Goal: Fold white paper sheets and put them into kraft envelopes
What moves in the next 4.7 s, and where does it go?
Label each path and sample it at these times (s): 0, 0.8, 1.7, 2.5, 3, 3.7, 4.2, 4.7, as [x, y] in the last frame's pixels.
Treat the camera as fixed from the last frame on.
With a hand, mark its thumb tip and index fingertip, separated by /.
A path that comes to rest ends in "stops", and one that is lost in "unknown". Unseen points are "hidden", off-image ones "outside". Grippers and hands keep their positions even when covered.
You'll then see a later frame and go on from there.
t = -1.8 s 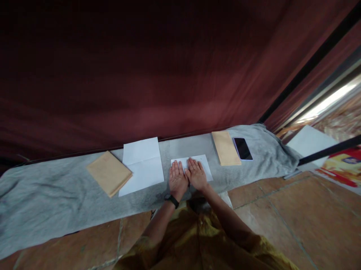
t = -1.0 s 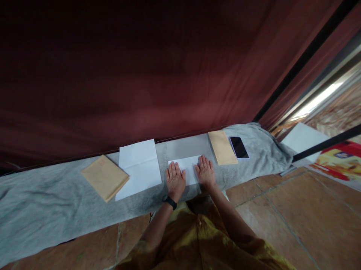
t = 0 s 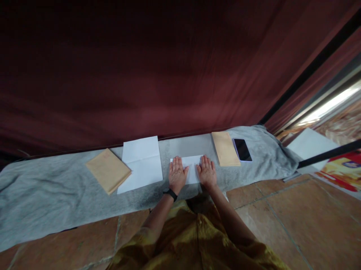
left hand: [187, 168]/[180, 159] [184, 171]/[179, 161] [186, 171]/[179, 161] [184, 171]/[179, 161] [181, 178]/[175, 168] [177, 178]/[176, 175] [175, 179]/[175, 182] [172, 183]/[171, 185]
right hand: [198, 166]/[202, 158] [186, 168]/[187, 159] [203, 172]/[206, 163] [193, 184]/[192, 173] [201, 183]/[204, 171] [202, 183]/[204, 172] [202, 184]/[204, 173] [197, 190]/[197, 177]

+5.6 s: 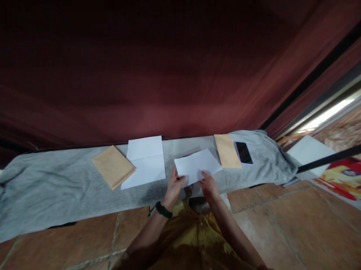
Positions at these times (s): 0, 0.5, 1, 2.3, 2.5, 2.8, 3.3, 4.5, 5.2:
left hand: [186, 176]/[178, 165] [179, 175]/[178, 164] [189, 183]/[189, 171] [197, 174]/[193, 162] [191, 173]/[186, 162] [186, 173]/[181, 163] [186, 174]/[182, 163] [195, 167]/[191, 158] [187, 167]/[181, 158]
right hand: [203, 172]/[199, 171] [201, 179]/[196, 180] [192, 185]/[195, 172] [202, 184]/[205, 173] [202, 184]/[205, 173] [201, 181]/[204, 171] [188, 169]/[190, 160] [198, 168]/[203, 159] [196, 165]/[200, 158]

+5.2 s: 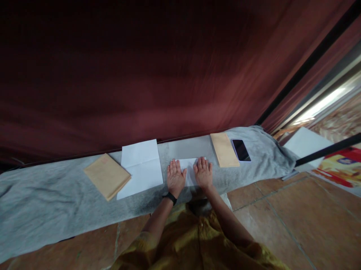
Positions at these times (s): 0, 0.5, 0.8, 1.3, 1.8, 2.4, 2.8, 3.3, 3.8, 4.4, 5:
left hand: [185, 170]/[178, 161] [185, 171]/[180, 161] [184, 170]/[177, 161] [191, 174]/[185, 163] [193, 172]/[188, 162] [189, 170]/[189, 161] [190, 174]/[191, 165] [187, 180]/[181, 169] [185, 184]/[180, 172] [193, 193]/[193, 180] [197, 198]/[192, 182]
right hand: [194, 167]/[198, 159] [193, 168]/[196, 159] [199, 168]/[204, 159] [200, 169]/[205, 160] [200, 170]/[205, 160] [191, 169]/[191, 161] [193, 173]/[193, 164] [200, 176]/[204, 166] [204, 177]/[207, 168] [193, 191]/[194, 178] [202, 190]/[205, 177]

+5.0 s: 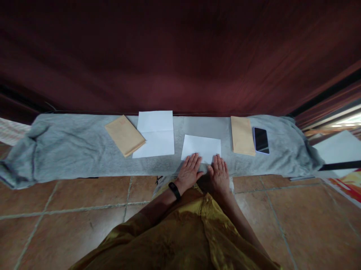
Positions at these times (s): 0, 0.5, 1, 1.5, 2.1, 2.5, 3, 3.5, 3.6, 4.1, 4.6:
left hand: [203, 173]/[202, 159] [201, 171]/[200, 158] [198, 169]/[200, 158] [199, 159]/[201, 148] [194, 148]/[190, 137] [196, 154]/[193, 142] [202, 160]/[201, 148] [198, 159]/[200, 149] [198, 159]/[200, 148] [188, 153]/[185, 142] [195, 159]/[197, 149]
right hand: [209, 168]/[215, 157] [212, 167]/[217, 156] [200, 167]/[203, 155] [201, 166]/[204, 155] [201, 166]/[204, 155] [201, 166]/[205, 155] [203, 166]/[203, 156] [198, 147]/[200, 140] [200, 147]/[202, 139] [211, 150]/[217, 142] [200, 157]/[200, 147]

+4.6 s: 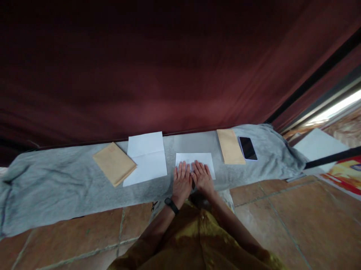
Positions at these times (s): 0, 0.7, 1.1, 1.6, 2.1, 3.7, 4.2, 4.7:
folded white paper sheet: [195, 167] [194, 166] [194, 166] [194, 166] [194, 166] [192, 165] [193, 165] [194, 149]
left hand: [189, 176]/[190, 165] [196, 180]/[196, 169] [196, 180]/[196, 168] [194, 178]/[193, 167] [202, 168]/[200, 158] [181, 172]/[178, 163] [185, 167]/[183, 169] [185, 164]/[189, 162]
right hand: [194, 173]/[193, 164] [204, 174]/[206, 164] [209, 176]/[212, 165] [207, 179]/[208, 168] [199, 182]/[199, 171] [204, 166]/[208, 157] [204, 167]/[207, 159] [213, 167]/[219, 156]

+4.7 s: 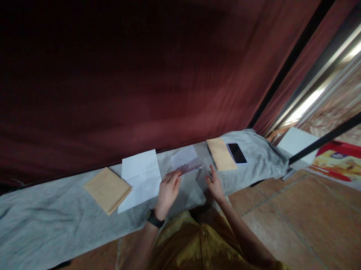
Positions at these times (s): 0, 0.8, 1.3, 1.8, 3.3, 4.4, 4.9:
folded white paper sheet: [186, 161] [189, 179] [189, 177] [189, 177] [190, 177] [188, 178] [188, 179]
left hand: [179, 178]/[183, 175] [180, 191]/[182, 186] [180, 185]/[178, 182] [179, 185]/[176, 177] [205, 185]/[201, 174] [186, 182]/[182, 172] [179, 179]/[177, 173]
right hand: [208, 177]/[211, 165] [203, 188]/[200, 186] [202, 182]/[201, 181] [202, 181]/[203, 178] [202, 193]/[199, 180] [193, 178]/[195, 168] [196, 178]/[198, 168]

